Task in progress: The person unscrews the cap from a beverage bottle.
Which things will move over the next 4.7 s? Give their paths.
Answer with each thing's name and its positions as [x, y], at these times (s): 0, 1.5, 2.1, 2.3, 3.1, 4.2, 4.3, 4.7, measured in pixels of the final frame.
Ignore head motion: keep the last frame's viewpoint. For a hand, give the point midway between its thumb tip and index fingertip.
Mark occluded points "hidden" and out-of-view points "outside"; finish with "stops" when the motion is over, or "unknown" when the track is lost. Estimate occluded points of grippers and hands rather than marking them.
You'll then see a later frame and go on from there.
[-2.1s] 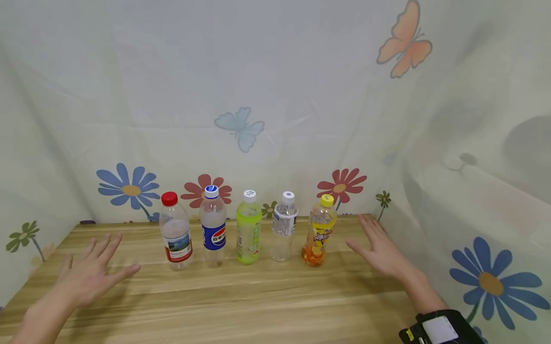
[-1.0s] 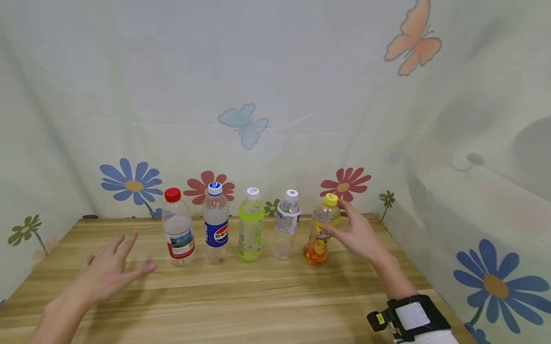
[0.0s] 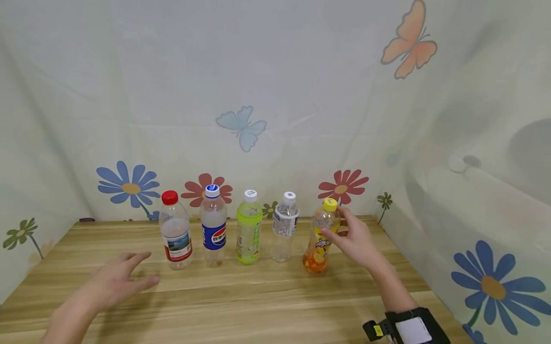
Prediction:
iced tea bottle with yellow label: [322, 239] [287, 254] [273, 258] [268, 261] [254, 269] [247, 267] [246, 267] [242, 271]
yellow bottle cap: [330, 204] [302, 215] [289, 217] [284, 220] [274, 229] [275, 229] [276, 233] [278, 240]
left hand: [164, 262] [208, 266] [232, 263] [240, 261] [256, 259] [255, 259] [253, 260] [247, 264]
right hand: [328, 217] [298, 229] [285, 232] [280, 235] [265, 242] [274, 228] [275, 228] [275, 234]

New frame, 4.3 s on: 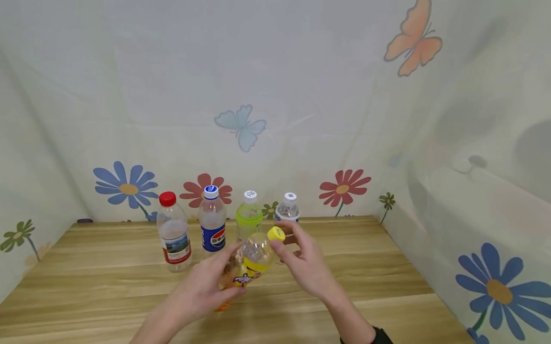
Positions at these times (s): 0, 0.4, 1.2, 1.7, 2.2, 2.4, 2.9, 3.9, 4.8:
iced tea bottle with yellow label: [245, 270] [241, 274] [238, 281] [237, 282] [236, 281] [235, 281] [237, 286] [237, 292] [238, 293]
yellow bottle cap: [276, 235] [278, 242] [279, 248] [276, 248] [275, 251] [274, 249] hidden hidden hidden
left hand: [253, 263] [247, 267] [248, 277] [247, 276] [246, 275] [246, 276] [247, 279] [250, 287] [251, 290]
right hand: [275, 231] [276, 236] [277, 248] [275, 249] [275, 252] [275, 251] [280, 251] [284, 253] [288, 256]

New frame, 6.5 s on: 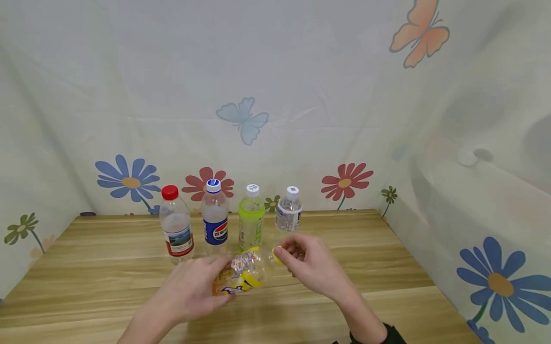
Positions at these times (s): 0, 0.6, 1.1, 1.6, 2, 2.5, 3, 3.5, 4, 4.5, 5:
iced tea bottle with yellow label: [232, 278] [232, 278] [232, 278] [230, 277] [228, 270] [228, 268] [229, 266] [229, 266] [232, 265] stops
left hand: [242, 276] [240, 276] [239, 276] [239, 275] [237, 269] [237, 266] [238, 262] [238, 261] [241, 262] stops
right hand: [280, 251] [278, 252] [278, 253] [277, 254] [276, 246] [276, 246] [277, 245] [277, 245] [277, 243] stops

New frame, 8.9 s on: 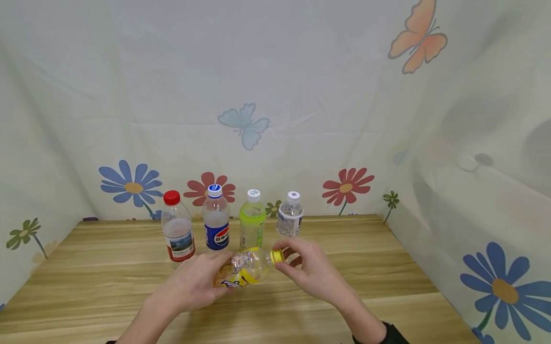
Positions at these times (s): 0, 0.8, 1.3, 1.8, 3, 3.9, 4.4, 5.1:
yellow bottle cap: [277, 256] [277, 256] [277, 256] [277, 257] [277, 256] [285, 255] [277, 283] [272, 295]
right hand: [278, 256] [278, 255] [278, 252] [277, 256] [278, 252] [285, 254] [278, 283] [277, 294]

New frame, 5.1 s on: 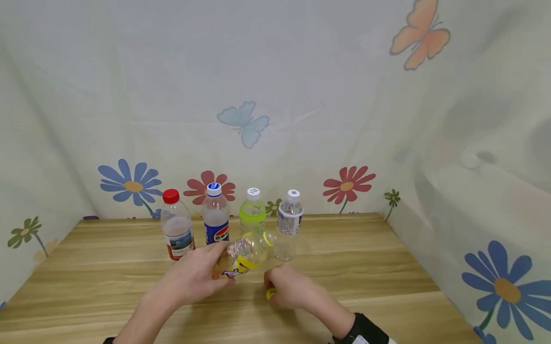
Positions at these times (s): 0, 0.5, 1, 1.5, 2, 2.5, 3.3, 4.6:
iced tea bottle with yellow label: [234, 261] [238, 263] [246, 262] [252, 260] [268, 257] [296, 248] [321, 232] [322, 227]
left hand: [240, 262] [243, 262] [251, 260] [259, 260] [256, 252] [248, 249] [236, 249] [201, 222]
right hand: [277, 293] [269, 295] [256, 259] [257, 251] [272, 245] [300, 236] [324, 223] [327, 216]

